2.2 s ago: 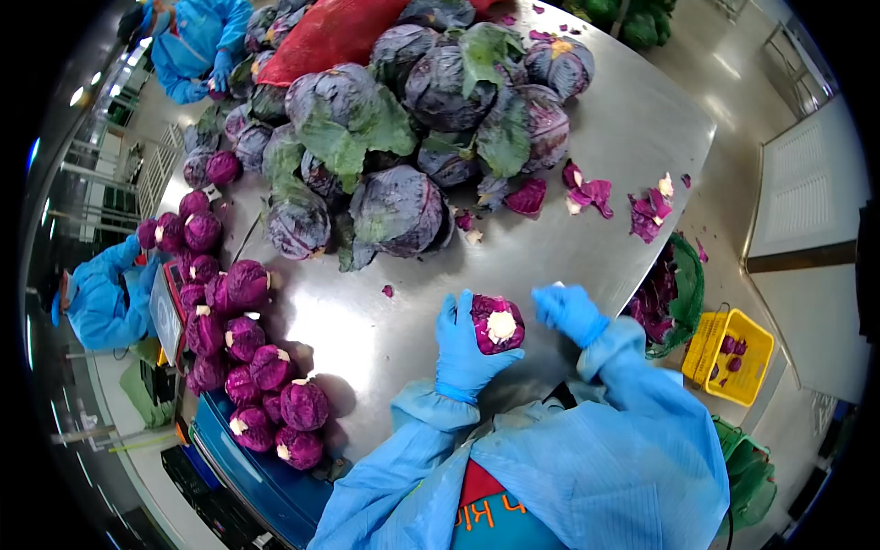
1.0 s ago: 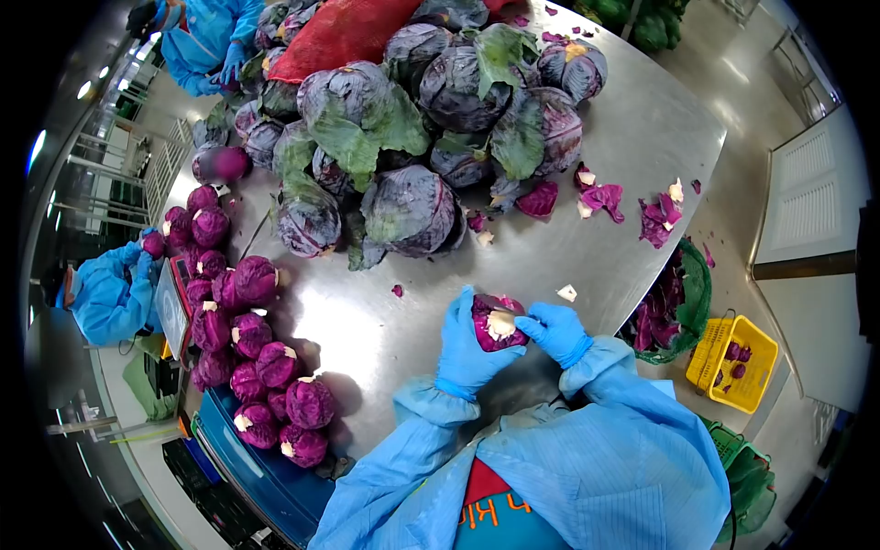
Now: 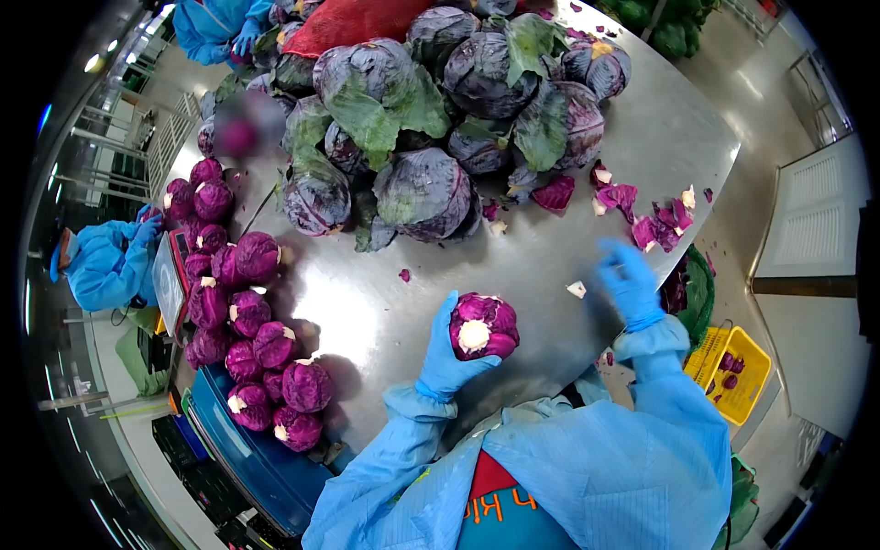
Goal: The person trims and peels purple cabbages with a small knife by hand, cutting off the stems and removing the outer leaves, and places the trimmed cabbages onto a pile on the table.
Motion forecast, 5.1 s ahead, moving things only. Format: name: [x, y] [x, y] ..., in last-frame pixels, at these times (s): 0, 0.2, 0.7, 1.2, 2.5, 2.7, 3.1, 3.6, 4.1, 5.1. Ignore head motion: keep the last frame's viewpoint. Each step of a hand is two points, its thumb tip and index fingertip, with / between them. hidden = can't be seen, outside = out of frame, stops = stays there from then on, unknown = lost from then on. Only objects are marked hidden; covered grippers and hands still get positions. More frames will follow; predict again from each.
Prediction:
peeled purple cabbage: [484, 327] [482, 326] [483, 318] [474, 322] [457, 344] [464, 343] [463, 343] [451, 358] [449, 369] [459, 347]
small curved knife: [516, 302] [520, 315] [502, 309] [546, 301] [599, 270] [519, 301] [489, 302] [496, 320] [511, 309] [542, 286]
cupped purple cabbage leaf: hidden hidden hidden [525, 316] [570, 280] stops
large purple cabbage leaf: hidden hidden hidden hidden hidden hidden hidden hidden [495, 309] [555, 205]
left hand: [500, 364]/[456, 299] [496, 361]/[458, 294] [496, 348]/[458, 285] [485, 356]/[449, 289] [465, 365]/[433, 311] [474, 368]/[444, 310] [468, 368]/[446, 307] [450, 395]/[430, 324] [441, 373]/[434, 346] [452, 367]/[446, 324]
right hand: [600, 271]/[607, 240] [502, 336]/[492, 295] [511, 313]/[498, 291] [533, 308]/[528, 287] [587, 277]/[594, 253] [497, 321]/[500, 284] [479, 312]/[480, 304] [480, 337]/[480, 325] [506, 312]/[508, 305] [529, 290]/[516, 293]

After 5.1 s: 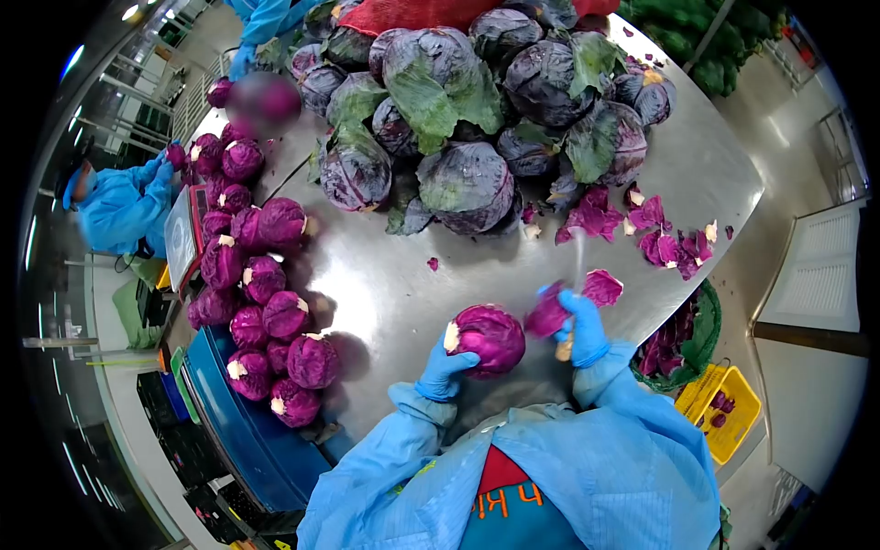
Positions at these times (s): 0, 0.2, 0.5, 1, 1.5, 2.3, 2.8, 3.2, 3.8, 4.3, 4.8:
peeled purple cabbage: [485, 340] [476, 343] [505, 326] [549, 323] [547, 321] [544, 316] [545, 318] [549, 320] [502, 320] [509, 322] [510, 317]
small curved knife: [573, 291] [575, 281] [578, 268] [566, 297] [553, 326] [546, 307] [558, 297] [551, 275] [530, 285] [512, 294] [573, 312]
left hand: [478, 358]/[473, 316] [444, 361]/[462, 329] [511, 361]/[476, 291] [556, 352]/[535, 285] [554, 350]/[525, 283] [559, 341]/[530, 275] [562, 343]/[532, 285] [565, 336]/[536, 284] [516, 353]/[474, 281] [524, 342]/[516, 289] [524, 343]/[497, 279]
right hand: [562, 293]/[547, 294] [645, 266]/[654, 252] [564, 281]/[564, 258] [628, 323]/[618, 324] [562, 339]/[564, 350] [556, 324]/[562, 330] [557, 311]/[558, 297] [554, 312]/[559, 300] [607, 291]/[619, 259] [518, 320]/[508, 295] [547, 320]/[556, 291]

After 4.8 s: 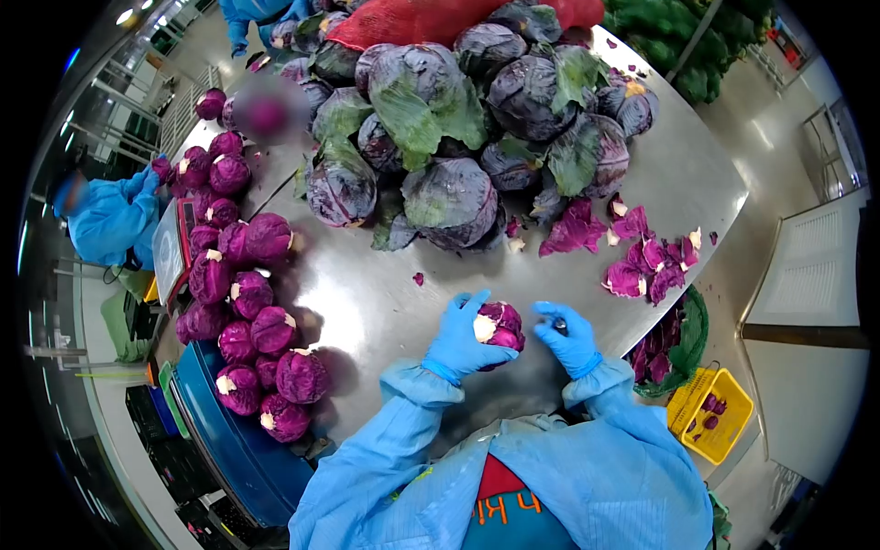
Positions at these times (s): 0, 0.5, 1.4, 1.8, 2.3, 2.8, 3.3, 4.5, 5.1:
peeled purple cabbage: [496, 330] [499, 329] [502, 333] [503, 333] [491, 328] [476, 330] [478, 329] [492, 331] [479, 344]
small curved knife: [558, 323] [515, 304] [523, 302] [512, 322] [523, 309] [624, 254] [512, 309] [509, 307] [532, 309]
left hand: [511, 355]/[482, 293] [511, 353]/[491, 287] [518, 355]/[502, 287] [515, 352]/[501, 286] [502, 354]/[477, 288] [485, 353]/[465, 292] [486, 349]/[466, 290] [504, 364]/[485, 298] [492, 385]/[470, 312]
right hand: [533, 332]/[541, 304] [510, 328]/[500, 300] [513, 334]/[512, 310] [518, 332]/[511, 314] [506, 345]/[520, 312] [601, 284]/[612, 270] [496, 329]/[497, 309] [502, 334]/[506, 317] [502, 310]/[508, 299]

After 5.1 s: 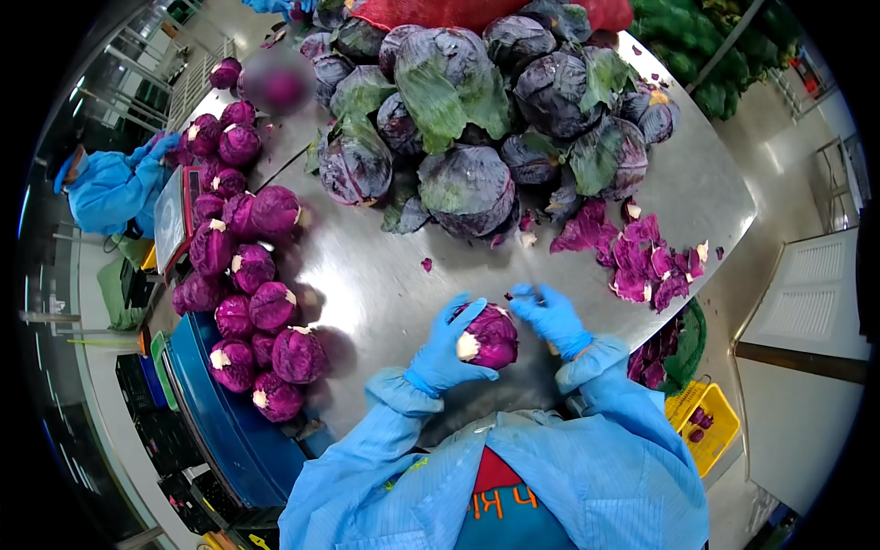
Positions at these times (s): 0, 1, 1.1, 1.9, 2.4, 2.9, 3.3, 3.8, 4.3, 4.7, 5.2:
peeled purple cabbage: [487, 337] [494, 338] [492, 335] [456, 329] [488, 332] [533, 334] [537, 315] [550, 330] [533, 325] stops
small curved knife: [540, 305] hidden hidden hidden hidden [559, 346] [547, 334] [591, 258] [536, 326] [536, 312] [549, 317]
heap of purple leaf scraps: [650, 265] [650, 265] [650, 265] [659, 274] [696, 295] hidden hidden hidden hidden hidden hidden
left hand: [496, 379]/[480, 303] [510, 359]/[454, 310] [510, 354]/[449, 312] [405, 333]/[460, 299] [484, 338]/[478, 308] [546, 358]/[517, 295] [552, 342]/[514, 284] [554, 354]/[538, 291] [542, 355]/[515, 290] [546, 347]/[513, 287] [544, 344]/[513, 285]
right hand: [511, 304]/[517, 294] [525, 342]/[526, 293] [517, 340]/[511, 305] [612, 277]/[600, 253] [660, 319]/[661, 306] [562, 350]/[572, 349] [551, 352]/[566, 355] [589, 273]/[591, 289] [553, 341]/[559, 347] [548, 325]/[552, 337] [550, 324]/[556, 329]

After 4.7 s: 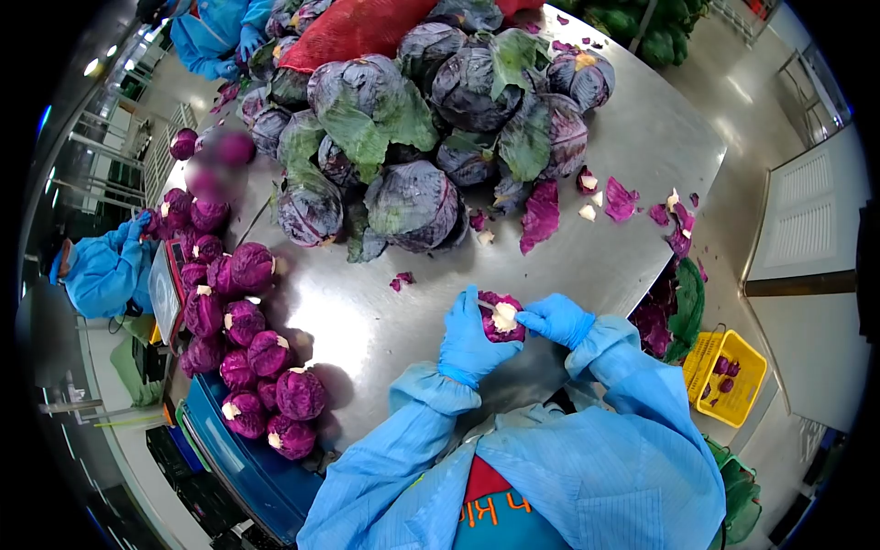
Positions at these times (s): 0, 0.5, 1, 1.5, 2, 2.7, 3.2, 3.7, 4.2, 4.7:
peeled purple cabbage: [500, 318] [501, 315] [506, 326] [488, 352] [468, 352] [457, 338] stops
small curved knife: [503, 308] [517, 310] [515, 301] [586, 298] [508, 344] [460, 310] [459, 316] [489, 332] stops
left hand: [519, 341]/[473, 289] [517, 338]/[473, 287] [519, 348]/[485, 299] [511, 365]/[469, 316] [476, 375]/[437, 306] [470, 352]/[442, 306] [466, 361]/[470, 326] [466, 362]/[453, 318] [463, 359]/[452, 320] [458, 358]/[440, 305]
right hand: [516, 318]/[527, 328] [519, 317]/[529, 320] [515, 319]/[518, 302] [594, 288]/[596, 289] [491, 365]/[482, 326] [470, 330]/[459, 307] [465, 331]/[450, 311] [484, 335]/[477, 319] [477, 332]/[467, 313] [476, 334]/[478, 315]

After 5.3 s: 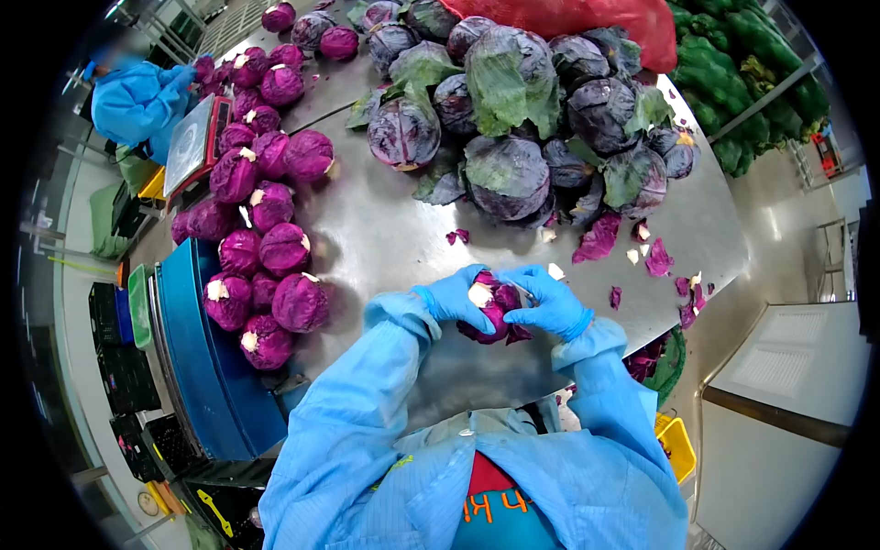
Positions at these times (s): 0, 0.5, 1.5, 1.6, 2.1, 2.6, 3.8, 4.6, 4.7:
peeled purple cabbage: [490, 308] [489, 308] [491, 311] [488, 309] [494, 313] [490, 308] [488, 306] [481, 331] [480, 327]
small curved knife: [523, 290] [510, 279] [518, 292] [521, 300] [531, 336] [599, 328] [518, 301] [511, 295] [512, 294]
left hand: [493, 331]/[489, 273] [494, 333]/[501, 285] [495, 331]/[501, 296] [493, 330]/[500, 294] [495, 335]/[502, 293] [495, 329]/[491, 272] [501, 307]/[477, 267] [480, 369]/[476, 293] [486, 365]/[474, 293]
right hand: [508, 317]/[500, 274] [512, 320]/[505, 287] [511, 325]/[516, 298] [510, 323]/[516, 299] [526, 342]/[528, 334] [587, 328]/[601, 309] [516, 316]/[524, 291] [495, 333]/[502, 306] [494, 331]/[498, 305]

